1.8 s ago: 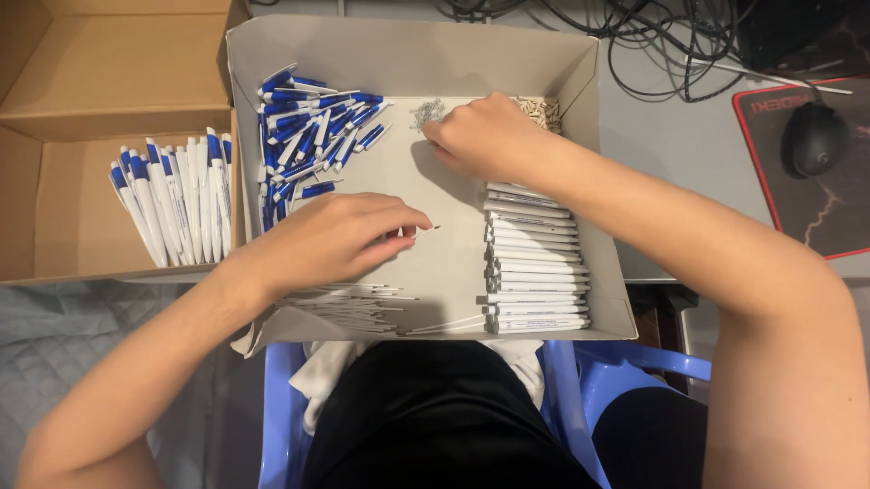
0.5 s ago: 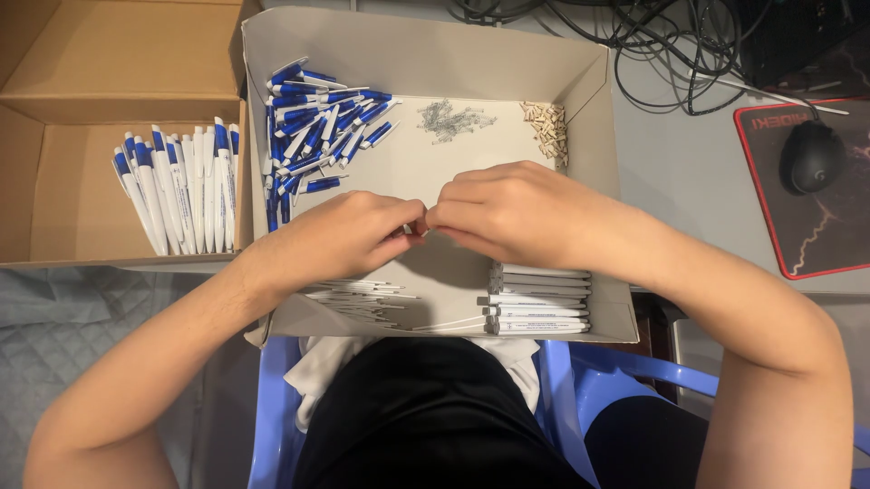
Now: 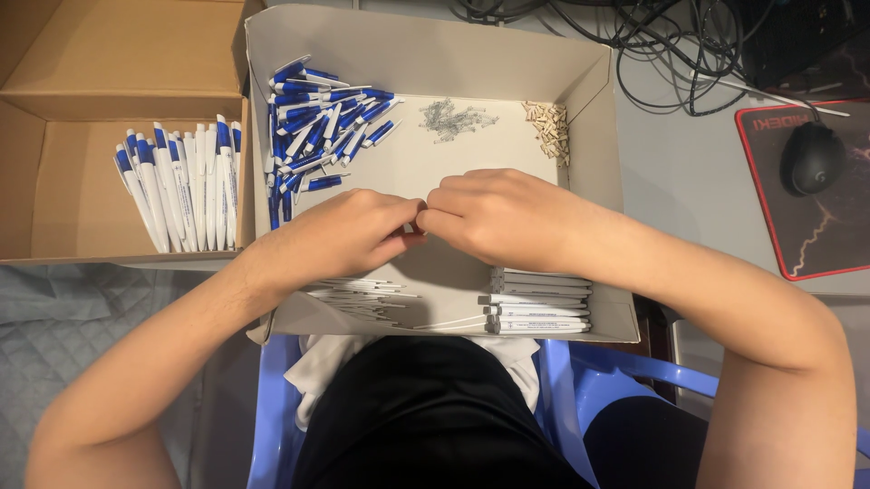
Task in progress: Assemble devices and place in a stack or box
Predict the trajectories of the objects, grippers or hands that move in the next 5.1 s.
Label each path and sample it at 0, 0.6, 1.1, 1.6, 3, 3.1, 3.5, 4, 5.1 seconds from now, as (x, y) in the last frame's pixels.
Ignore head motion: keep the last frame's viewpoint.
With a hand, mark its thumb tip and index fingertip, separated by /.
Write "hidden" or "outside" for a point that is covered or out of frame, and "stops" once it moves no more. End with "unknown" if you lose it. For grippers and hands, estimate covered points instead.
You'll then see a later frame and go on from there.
thin white ink refill: (411, 230) (407, 229) (408, 224) (430, 211) (436, 212) (436, 212) (438, 217) (440, 220) hidden
white pen barrel: hidden hidden hidden hidden (505, 179) (499, 187) (490, 199) (488, 206) (492, 198)
left hand: (411, 240)/(416, 239) (407, 243)/(413, 238) (410, 231)/(422, 230) (417, 222)/(415, 223) (416, 220)/(418, 221) (415, 222)/(417, 223) (419, 223)/(420, 225) (431, 227)/(435, 222) (354, 171)/(368, 171)
right hand: (443, 219)/(445, 226) (433, 223)/(442, 229) (429, 215)/(455, 215) (464, 171)/(488, 192) (491, 185)/(489, 177) (485, 196)/(483, 188) (475, 208)/(475, 205) (467, 213)/(468, 211) (472, 203)/(470, 198)

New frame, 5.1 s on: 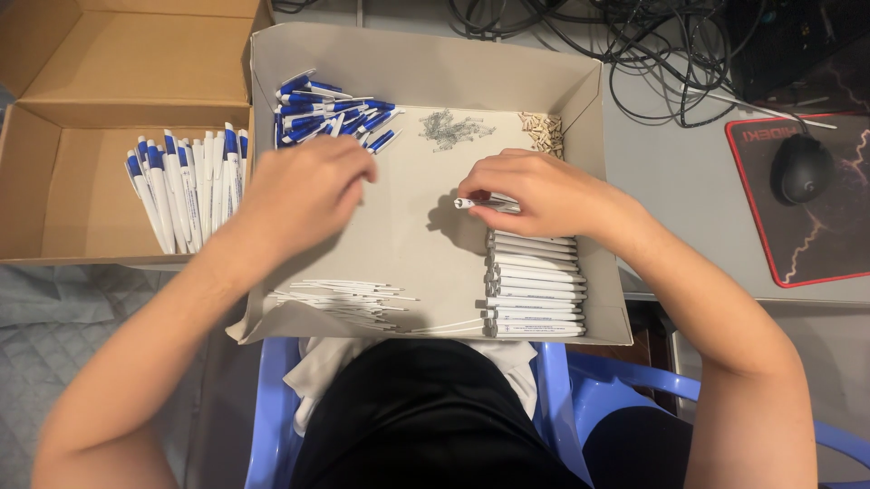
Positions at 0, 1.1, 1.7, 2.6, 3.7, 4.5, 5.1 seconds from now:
white pen barrel: (489, 204) (492, 204) (481, 193) (451, 230) (448, 238) (448, 239) (455, 242)
blue pen cap with white clip: hidden (339, 199) (353, 195) (410, 248) (409, 254) (408, 257) (414, 261)
left hand: (356, 178)/(370, 178) (325, 196)/(333, 185) (353, 201)/(350, 196) (410, 251)/(448, 226) (400, 263)/(454, 228) (397, 267)/(454, 230) (400, 267)/(463, 238)
right hand: (470, 209)/(468, 203) (469, 211)/(473, 207) (477, 196)/(469, 187) (461, 231)/(452, 224) (562, 137)/(547, 154) (530, 150)/(527, 152) (481, 205)/(468, 201)

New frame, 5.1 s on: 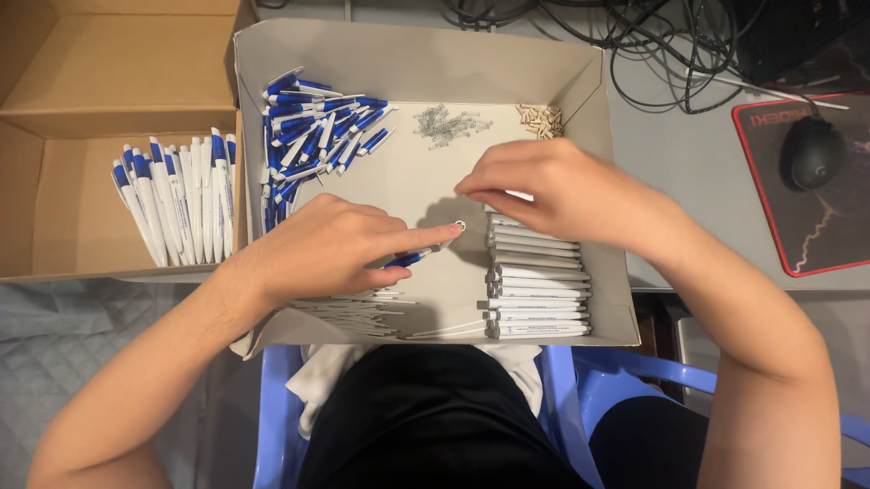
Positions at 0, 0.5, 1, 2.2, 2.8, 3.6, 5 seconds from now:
blue pen cap with white clip: (406, 259) (406, 259) (405, 258) (396, 256) (394, 260) (407, 187) (438, 218)
left hand: (395, 264)/(457, 233) (395, 269)/(453, 234) (392, 262)/(454, 230) (375, 254)/(444, 227) (372, 250)/(447, 232) (405, 199)/(414, 190) (426, 218)/(431, 207)
right hand: (474, 199)/(461, 195) (474, 230)/(460, 230) (470, 231)/(460, 223) (464, 222)/(450, 209) (461, 228)/(451, 222) (460, 230)/(450, 224) (465, 232)/(436, 214)

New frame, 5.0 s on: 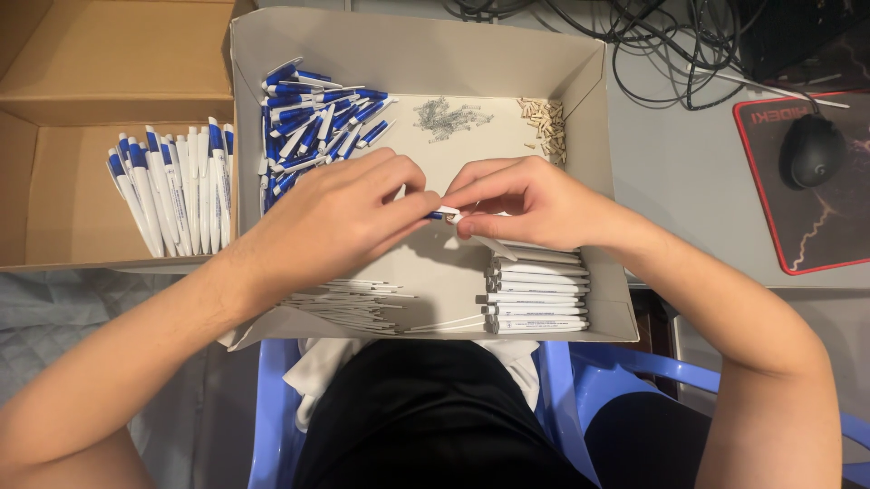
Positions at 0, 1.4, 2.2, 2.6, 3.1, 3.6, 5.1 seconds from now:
white pen barrel: (453, 230) (460, 230) (494, 219) (471, 211) (471, 216) stops
blue pen cap with white clip: (436, 213) (430, 227) (425, 222) (383, 212) (391, 224) (391, 237) (397, 223)
left hand: (425, 213)/(429, 202) (434, 243)/(433, 226) (443, 239)/(454, 215) (408, 221)/(420, 209) (408, 235)/(388, 226) (392, 244)/(415, 224) (398, 232)/(419, 215)
right hand: (464, 228)/(435, 210) (459, 228)/(473, 202) (469, 230)/(480, 196) (505, 223)/(492, 206) (520, 213)/(501, 206) (523, 219)/(497, 204) (524, 226)/(507, 205)

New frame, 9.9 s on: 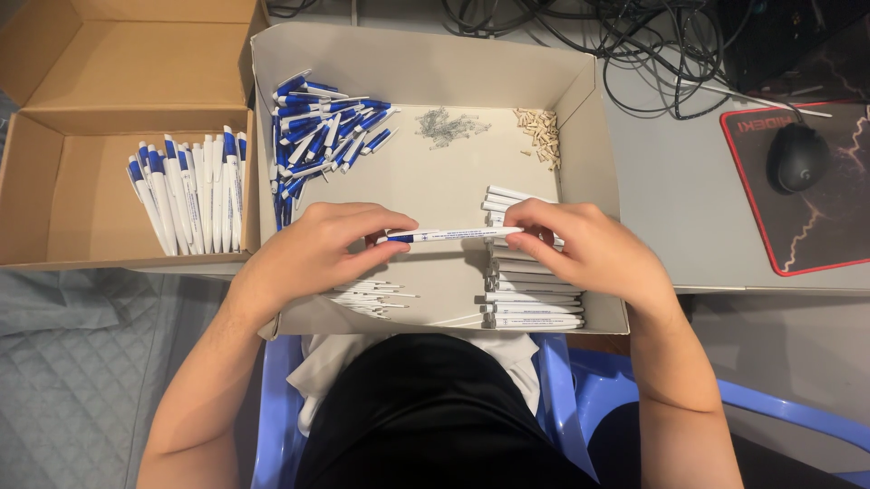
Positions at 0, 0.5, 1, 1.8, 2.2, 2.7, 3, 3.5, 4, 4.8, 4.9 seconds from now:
white pen barrel: (468, 234) (465, 238) (467, 241) (316, 163) (173, 155) hidden hidden hidden hidden hidden hidden
blue pen cap with white clip: (397, 238) (397, 238) (399, 241) (187, 138) (120, 66) hidden hidden hidden hidden hidden hidden
left hand: (402, 245)/(420, 229) (402, 246)/(420, 230) (403, 250)/(421, 233) (227, 140)/(201, 121) (142, 73)/(109, 34) (233, 144)/(217, 127) (234, 148)/(216, 137) (236, 132)/(240, 118) (335, 274)/(334, 280) (332, 274)/(326, 276) (335, 276)/(327, 282)
right hand: (518, 238)/(507, 232) (517, 236)/(509, 244) (513, 242)/(519, 259) (507, 258)/(503, 247) (504, 261)/(497, 247) (506, 262)/(501, 254) (507, 261)/(504, 255) stops

